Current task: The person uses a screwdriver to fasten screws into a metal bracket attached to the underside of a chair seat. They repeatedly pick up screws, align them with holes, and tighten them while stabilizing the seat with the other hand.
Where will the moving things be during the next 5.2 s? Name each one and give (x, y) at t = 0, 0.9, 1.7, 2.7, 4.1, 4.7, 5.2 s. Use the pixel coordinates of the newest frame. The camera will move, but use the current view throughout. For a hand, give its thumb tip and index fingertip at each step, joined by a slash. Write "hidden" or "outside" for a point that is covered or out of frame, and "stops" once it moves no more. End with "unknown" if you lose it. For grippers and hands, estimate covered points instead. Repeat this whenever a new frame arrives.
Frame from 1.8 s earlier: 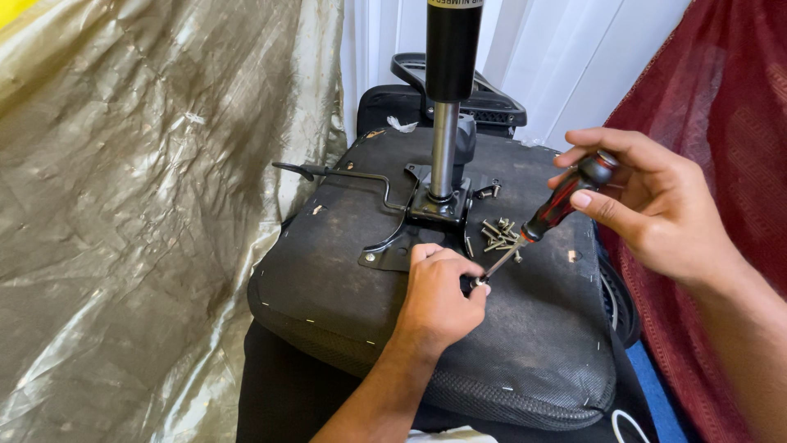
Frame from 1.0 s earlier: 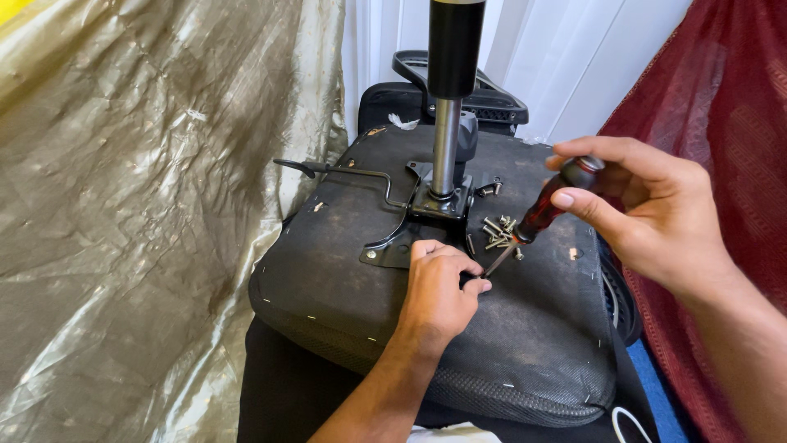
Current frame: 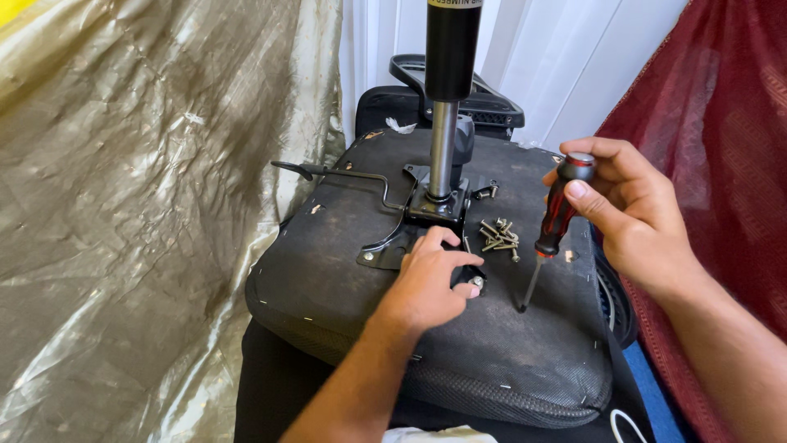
red and black screwdriver: (553, 226) (553, 227) (579, 229) (565, 244) (547, 260) (557, 288) (550, 264)
left hand: (477, 297)/(481, 265) (477, 288)/(464, 248) (429, 257)/(397, 216) (451, 269)/(411, 231) (447, 275)/(425, 243) (446, 273)/(421, 245) (450, 278)/(415, 251)
right hand: (572, 185)/(567, 150) (573, 190)/(561, 155) (604, 214)/(591, 182) (576, 212)/(571, 202) (519, 268)/(510, 236) (513, 294)/(500, 264) (518, 275)/(503, 244)

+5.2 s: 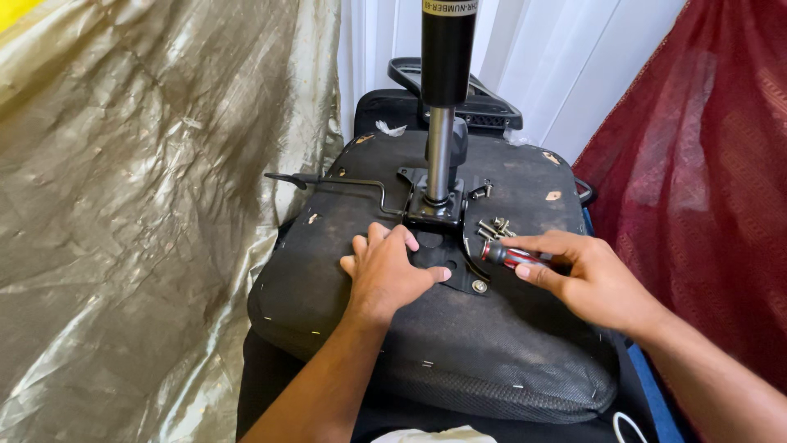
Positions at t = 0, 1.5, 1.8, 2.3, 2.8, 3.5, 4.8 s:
red and black screwdriver: (547, 262) (516, 216) (521, 216) (523, 215) (524, 216) stops
left hand: (448, 278)/(413, 251) (468, 285)/(473, 272) (473, 287)/(473, 274) (474, 285)/(473, 275) (489, 283)/(494, 269) (493, 276)/(498, 255) (474, 279)/(498, 248)
right hand: (515, 274)/(501, 243) (528, 212)/(541, 143) (538, 214)/(553, 144) (534, 215)/(551, 146) (555, 189)/(565, 144) (563, 191)/(563, 142) (550, 185)/(558, 136)

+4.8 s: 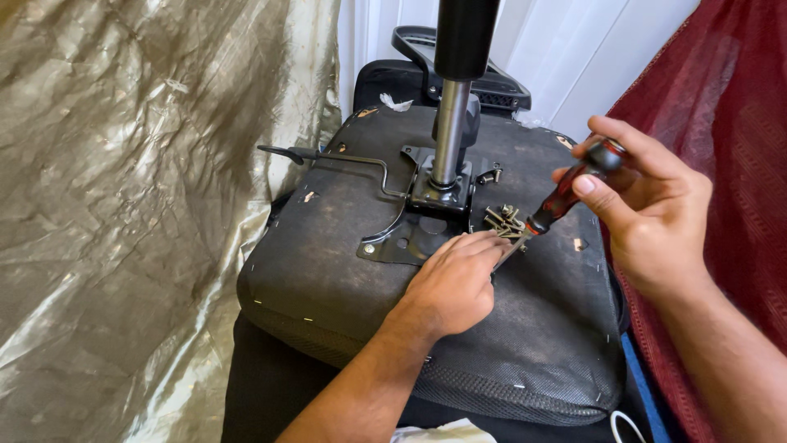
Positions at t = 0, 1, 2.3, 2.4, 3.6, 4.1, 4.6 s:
left hand: (481, 275)/(507, 244) (479, 274)/(504, 246) (499, 275)/(501, 260) (498, 277)/(502, 262) (483, 275)/(492, 261) (478, 275)/(487, 265) (486, 280)/(490, 266)
right hand: (575, 181)/(589, 127) (577, 185)/(582, 132) (557, 205)/(571, 162) (550, 200)/(572, 162) (595, 184)/(596, 136) (569, 198)/(585, 165) (595, 191)/(589, 141)

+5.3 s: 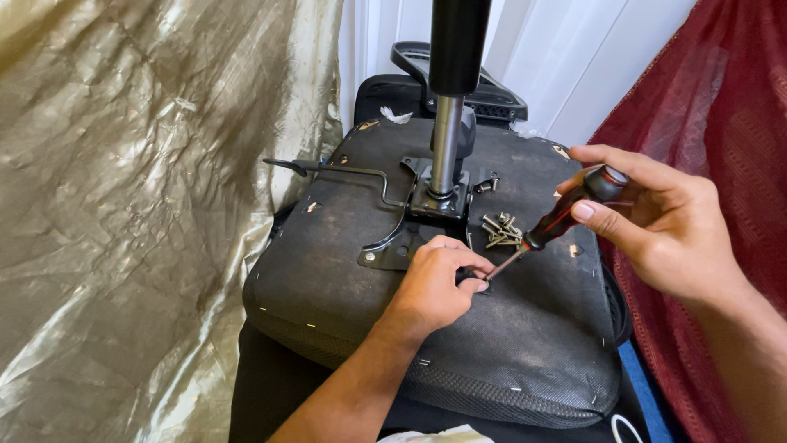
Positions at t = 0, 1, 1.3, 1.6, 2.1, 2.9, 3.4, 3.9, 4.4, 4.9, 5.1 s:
red and black screwdriver: (551, 224) (542, 229) (536, 234) (529, 234) (530, 233) (530, 226) (533, 225) (536, 224) (534, 224) (544, 219) (544, 220)
right hand: (580, 209)/(575, 154) (569, 215)/(562, 160) (560, 223)/(550, 166) (551, 226)/(542, 167) (553, 222)/(544, 165) (557, 216)/(557, 159) (561, 212)/(562, 156) (566, 212)/(568, 154) (564, 210)/(564, 157) (582, 201)/(585, 147) (581, 204)/(585, 148)

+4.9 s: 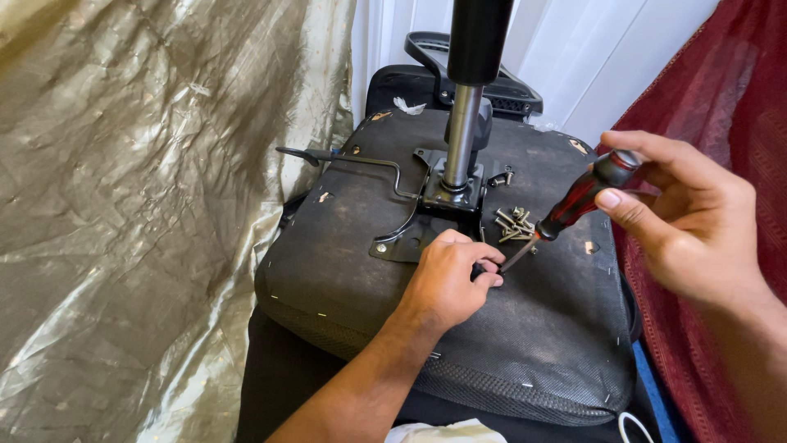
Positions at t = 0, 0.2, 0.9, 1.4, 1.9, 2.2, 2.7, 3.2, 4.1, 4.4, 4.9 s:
left hand: (498, 277)/(501, 261) (496, 274)/(501, 260) (500, 277)/(500, 264) (496, 276)/(501, 265) (498, 277)/(503, 259) (498, 275)/(502, 261) (490, 270)/(501, 257) (501, 278)/(486, 273) stops
right hand: (602, 197)/(608, 141) (601, 199)/(608, 142) (596, 202)/(598, 150) (596, 202)/(598, 149) (594, 205)/(592, 154) stops

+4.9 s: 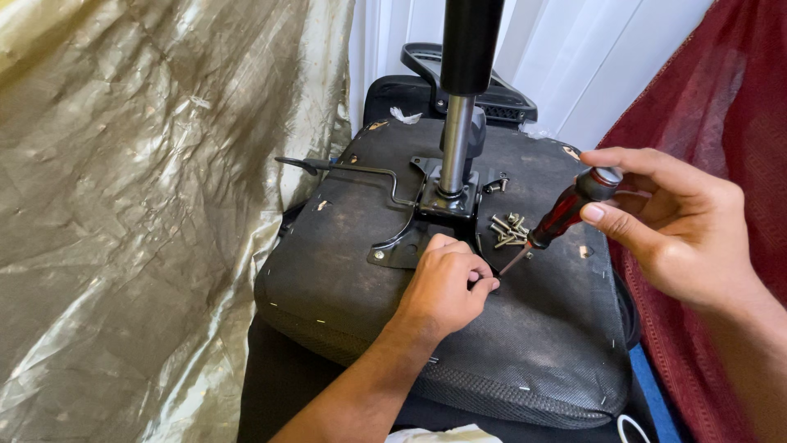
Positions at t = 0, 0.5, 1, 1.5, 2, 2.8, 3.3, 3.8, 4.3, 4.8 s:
right hand: (588, 211)/(585, 161) (592, 208)/(589, 158) (593, 209)/(590, 158) (590, 208)/(587, 159) (591, 203)/(598, 150) (564, 201)/(569, 147) (574, 175)/(595, 134) (570, 183)/(594, 127) (570, 191)/(581, 128) (570, 193)/(579, 134)

